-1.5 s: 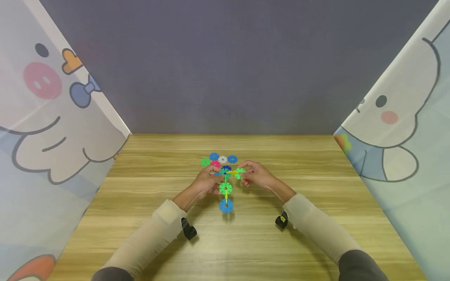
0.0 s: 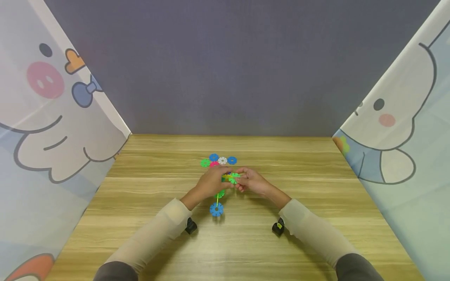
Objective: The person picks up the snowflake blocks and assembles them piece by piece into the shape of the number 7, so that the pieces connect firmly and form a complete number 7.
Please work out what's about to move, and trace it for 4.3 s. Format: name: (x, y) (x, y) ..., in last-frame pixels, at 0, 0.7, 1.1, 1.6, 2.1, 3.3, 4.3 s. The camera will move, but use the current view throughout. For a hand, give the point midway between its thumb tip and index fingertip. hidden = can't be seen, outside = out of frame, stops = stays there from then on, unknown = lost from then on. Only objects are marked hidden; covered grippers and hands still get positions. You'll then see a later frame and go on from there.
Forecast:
snowflake block assembly: (220, 194) (218, 195) (209, 193) (200, 195) (200, 196) (201, 197) (204, 195)
green snowflake block: (234, 178) (232, 179) (223, 178) (215, 178) stops
left hand: (233, 181) (233, 182) (222, 180) (214, 180) (213, 182) (214, 183) (217, 180)
right hand: (234, 179) (233, 179) (235, 177) (230, 177) (218, 178) (223, 179) (228, 181)

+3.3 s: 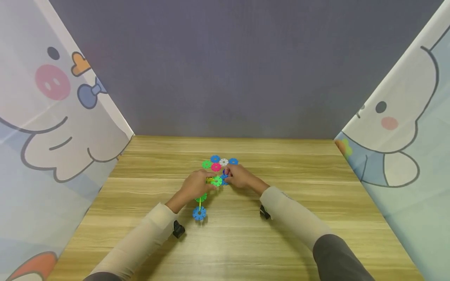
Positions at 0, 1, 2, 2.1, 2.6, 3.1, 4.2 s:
right hand: (224, 180) (229, 183) (232, 185) (232, 185) (231, 183) (229, 186) (228, 173)

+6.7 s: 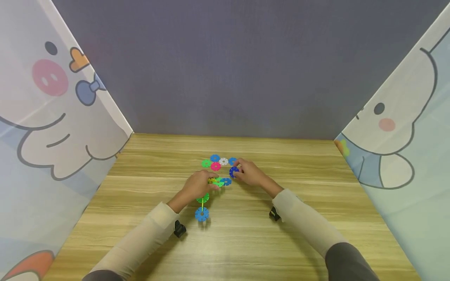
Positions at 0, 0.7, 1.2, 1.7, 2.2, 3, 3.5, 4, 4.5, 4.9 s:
dark blue snowflake block: (234, 172) (235, 178) (235, 179) (235, 178) (233, 178) (231, 178) stops
right hand: (232, 172) (234, 177) (235, 179) (234, 179) (233, 178) (233, 171) (234, 167) (236, 163) stops

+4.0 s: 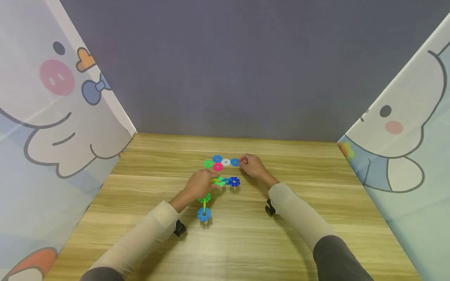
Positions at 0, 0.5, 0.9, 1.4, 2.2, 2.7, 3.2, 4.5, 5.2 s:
light blue snowflake block: (235, 162) (235, 162) (235, 162) (236, 162) (237, 164) (238, 170) (241, 173) (240, 175) (239, 178)
right hand: (239, 164) (237, 163) (235, 163) (237, 164) (236, 166) (238, 175) (241, 178) (240, 181) (238, 185)

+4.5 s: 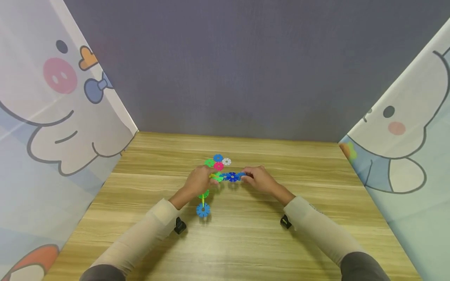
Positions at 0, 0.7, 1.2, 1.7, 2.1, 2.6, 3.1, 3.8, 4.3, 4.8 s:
snowflake block assembly: (204, 194) (202, 193) (202, 195) (200, 199) (198, 201) (196, 202) (191, 203) stops
dark blue snowflake block: (232, 177) (231, 179) (232, 179) (228, 180) (226, 181) (224, 182) (220, 184) stops
light blue snowflake block: (240, 175) (240, 178) (240, 177) (237, 178) (235, 179) (232, 180) (228, 182) stops
left hand: (217, 180) (217, 180) (219, 179) (226, 183) (226, 184) (224, 186) (219, 187) stops
right hand: (241, 180) (239, 184) (240, 184) (236, 185) (235, 186) (232, 186) (231, 185) (230, 164) stops

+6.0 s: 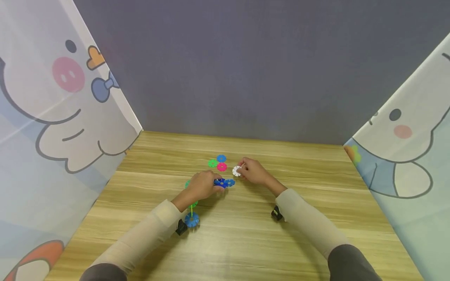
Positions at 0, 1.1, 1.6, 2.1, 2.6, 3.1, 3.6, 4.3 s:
white snowflake block: (237, 171) (239, 180) (237, 178) (239, 178) (238, 178) (237, 181) (237, 181) (233, 182)
right hand: (236, 170) (238, 181) (237, 179) (238, 178) (237, 178) (236, 181) (235, 181) (229, 168)

